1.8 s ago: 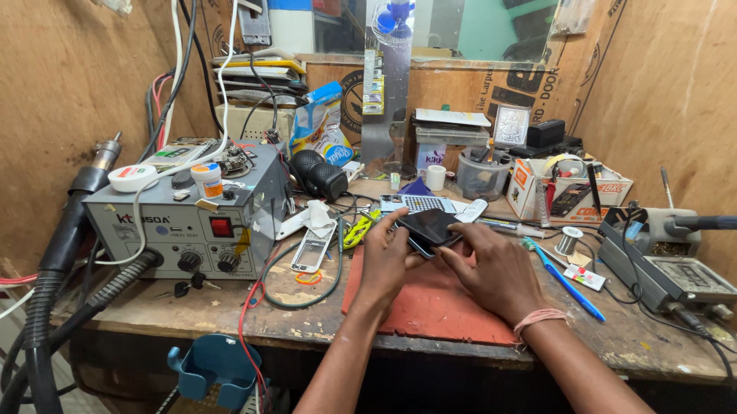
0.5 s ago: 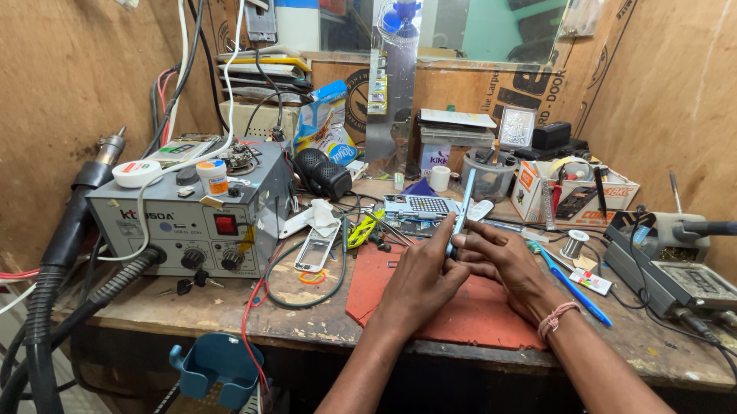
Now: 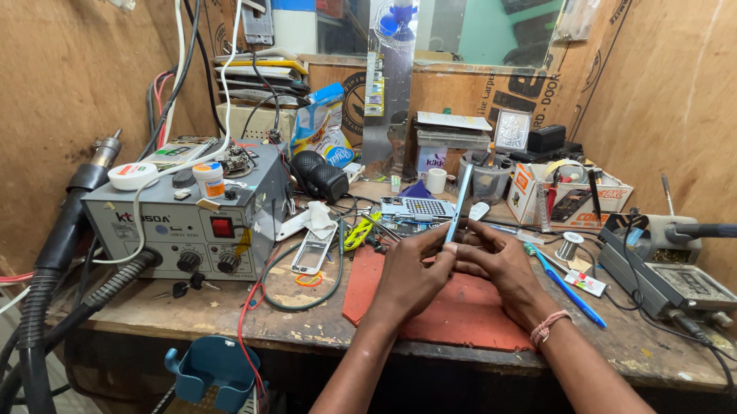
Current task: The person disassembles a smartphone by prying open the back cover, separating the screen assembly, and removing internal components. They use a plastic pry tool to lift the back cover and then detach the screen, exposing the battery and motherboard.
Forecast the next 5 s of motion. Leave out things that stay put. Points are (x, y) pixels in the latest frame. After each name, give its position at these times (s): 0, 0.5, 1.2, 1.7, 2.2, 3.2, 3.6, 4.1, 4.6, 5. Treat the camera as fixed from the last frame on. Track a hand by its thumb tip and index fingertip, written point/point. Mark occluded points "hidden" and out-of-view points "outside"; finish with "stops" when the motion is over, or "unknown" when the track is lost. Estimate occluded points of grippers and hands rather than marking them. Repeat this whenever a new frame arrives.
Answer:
black smartphone body with screen and battery: (459, 207) (454, 208) (457, 210) (451, 212) (443, 230) (455, 215) (460, 209) (448, 210) (394, 224) (439, 233)
light blue phone back cover: (456, 207) (452, 208) (450, 210) (443, 212) (440, 231) (463, 219) (457, 209) (440, 210) (387, 230) (423, 236)
left hand: (451, 247)/(452, 219) (453, 262)/(449, 218) (446, 263)/(446, 219) (455, 267)/(435, 212) (441, 243)/(426, 215) (464, 279)/(451, 210) (457, 262)/(451, 221) (445, 252)/(440, 218) (397, 227)/(398, 237) (422, 236)/(437, 243)
right hand: (458, 247)/(455, 222) (453, 252)/(460, 219) (453, 255)/(465, 216) (450, 259)/(457, 217) (451, 269)/(441, 258) (497, 224)/(459, 228) (462, 249)/(469, 211) (461, 251)/(468, 208) (474, 239)/(475, 218) (441, 261)/(444, 233)

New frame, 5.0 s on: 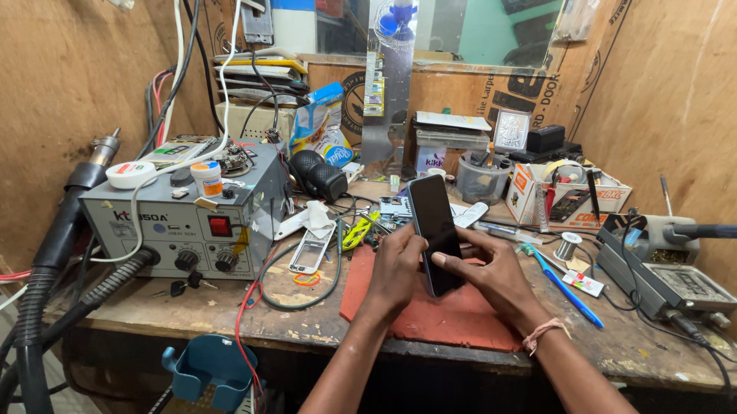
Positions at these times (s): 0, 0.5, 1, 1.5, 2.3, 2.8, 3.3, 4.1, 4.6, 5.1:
black smartphone body with screen and battery: (438, 232) (447, 221) (440, 224) (435, 225) (427, 233) (423, 239) (418, 242) (418, 250) (420, 253) (424, 249)
light blue phone back cover: (421, 236) (438, 221) (428, 224) (423, 226) (418, 237) (415, 244) (410, 250) (407, 260) (408, 263) (414, 262)
left hand: (420, 236)/(435, 243) (457, 263)/(447, 210) (452, 263)/(440, 213) (440, 257)/(439, 228) (431, 244)/(389, 178) (423, 236)/(392, 184) (401, 229)/(382, 193) (386, 224)/(368, 204) (371, 217)/(370, 215) (375, 223)/(382, 227)
right hand: (440, 261)/(443, 233) (450, 253)/(455, 228) (455, 263)/(452, 225) (443, 276)/(448, 224) (446, 284)/(441, 234) (443, 288)/(439, 236) (438, 294)/(435, 237) (435, 295)/(431, 238) (437, 295)/(434, 243) (440, 288)/(441, 239)

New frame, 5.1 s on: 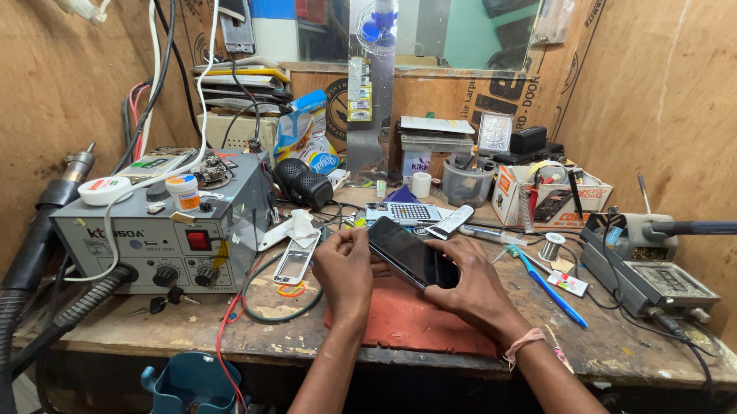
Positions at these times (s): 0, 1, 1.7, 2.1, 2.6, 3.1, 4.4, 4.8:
black smartphone body with screen and battery: (412, 254) (418, 251) (421, 249) (421, 249) (420, 252) (420, 253) (471, 243) (455, 253)
light blue phone back cover: (402, 267) (409, 263) (412, 261) (412, 261) (411, 266) (428, 294) (420, 273) (418, 276)
left hand: (362, 230)/(369, 234) (367, 227)/(391, 223) (377, 223)/(397, 231) (377, 229)/(387, 215) (376, 230)/(380, 219) (362, 230)/(382, 229) (372, 235)/(373, 231) (373, 234)/(373, 232)
right hand: (429, 292)/(429, 243) (434, 281)/(439, 245) (436, 278)/(439, 243) (435, 277)/(439, 243) (432, 280)/(435, 244) (438, 284)/(439, 246) (497, 237)/(474, 238) (480, 245)/(468, 250)

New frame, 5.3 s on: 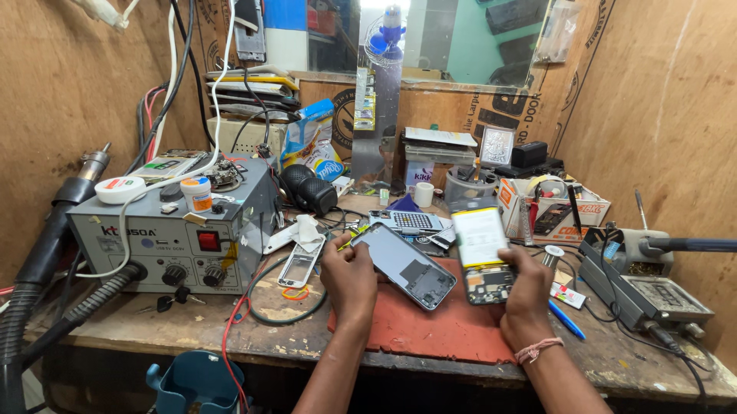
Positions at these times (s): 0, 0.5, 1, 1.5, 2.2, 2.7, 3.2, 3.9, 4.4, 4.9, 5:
black smartphone body with screen and battery: (484, 252) (502, 252) (500, 251) (499, 251) (495, 251) (490, 251) (511, 249) (478, 254) (445, 280) (434, 299) (434, 300)
light blue phone back cover: (403, 266) (403, 263) (382, 224) (397, 245) (421, 279) (414, 279) (364, 255) (374, 250) (353, 219) (358, 211) (375, 210)
left hand: (361, 245)/(353, 238) (373, 246)/(355, 230) (372, 237)/(368, 229) (372, 239)/(349, 230) (366, 240)/(384, 231) (363, 244)/(378, 237) (327, 244)/(308, 237) (349, 241)/(330, 228) (345, 239)/(333, 227) (369, 238)/(347, 220) (377, 236)/(358, 213)
right hand: (506, 250)/(496, 253) (526, 251)/(520, 256) (523, 251)/(517, 255) (523, 251)/(515, 257) (519, 252)/(511, 254) (514, 253)/(504, 258) (536, 250)/(522, 256) (505, 253)/(493, 248) (472, 266)/(460, 272) (450, 276)/(441, 274) (448, 279)/(442, 278)

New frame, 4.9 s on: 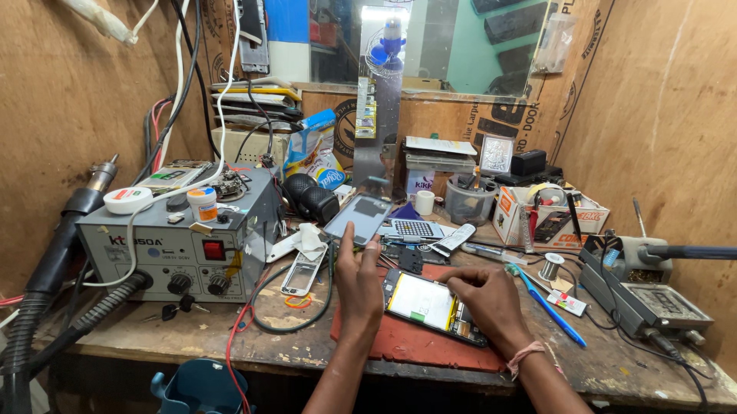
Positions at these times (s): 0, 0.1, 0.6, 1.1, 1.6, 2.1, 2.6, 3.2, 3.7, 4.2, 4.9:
light blue phone back cover: (359, 220) (376, 218) (358, 226) (400, 245) (354, 233) (332, 231) (449, 266) (462, 268) (431, 257) (470, 296) (440, 266)
blue toothbrush: (548, 307) (548, 307) (548, 307) (548, 307) (548, 307) (548, 307) (548, 307) (548, 307) (548, 307) (534, 280) (537, 294)
left hand: (370, 246)/(349, 228) (379, 244)/(359, 221) (356, 244)/(350, 228) (365, 252)/(375, 241) (352, 253)/(338, 233) (356, 252)/(352, 239) (436, 284)/(441, 267) (463, 332)/(438, 277) (403, 255)/(393, 253) (430, 281)/(426, 277) (398, 256)/(408, 256)
right hand: (452, 284)/(442, 282) (449, 286)/(443, 286) (454, 282)/(447, 282) (458, 278)/(455, 274) (467, 272)/(463, 268) (448, 276)/(451, 276) (493, 257)/(495, 253) (503, 271)/(510, 258) (497, 265)/(505, 259) (535, 292)/(543, 288) (505, 280)/(510, 280)

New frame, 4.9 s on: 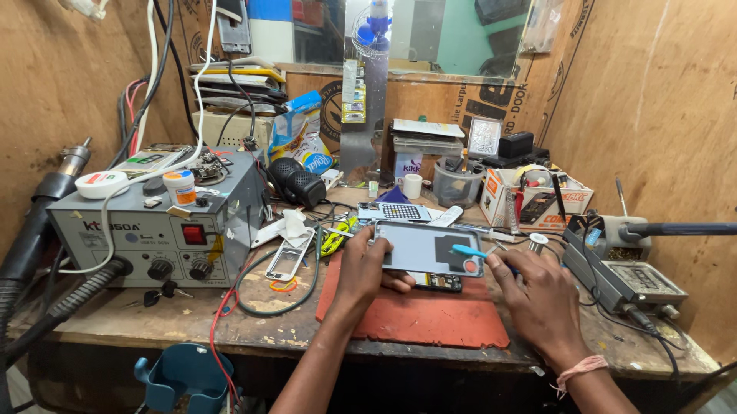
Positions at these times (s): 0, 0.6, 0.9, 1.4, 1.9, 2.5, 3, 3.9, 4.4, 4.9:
light blue phone back cover: (427, 248) (434, 241) (438, 241) (441, 243) (446, 232) (454, 223) (434, 227) (433, 230) (476, 243) (479, 240)
blue toothbrush: (507, 266) (498, 272) (492, 274) (498, 278) (493, 280) (473, 285) (466, 291) (485, 283) (493, 284) (486, 283)
left hand: (386, 240)/(395, 239) (392, 235)/(403, 225) (400, 239)/(405, 226) (404, 248)/(395, 227) (419, 268)/(421, 246) (414, 245)/(421, 245) (419, 262)/(420, 246) (417, 264)/(419, 250) (407, 279)/(397, 272) (361, 316)/(361, 314)
right hand: (490, 261)/(496, 261) (487, 271)/(497, 267) (482, 270)/(493, 274) (485, 274)/(496, 275) (484, 274)/(495, 273) (468, 289)/(471, 285) (464, 293)/(467, 289) (464, 292)/(482, 277) (479, 275)/(485, 265) (480, 274)/(488, 264)

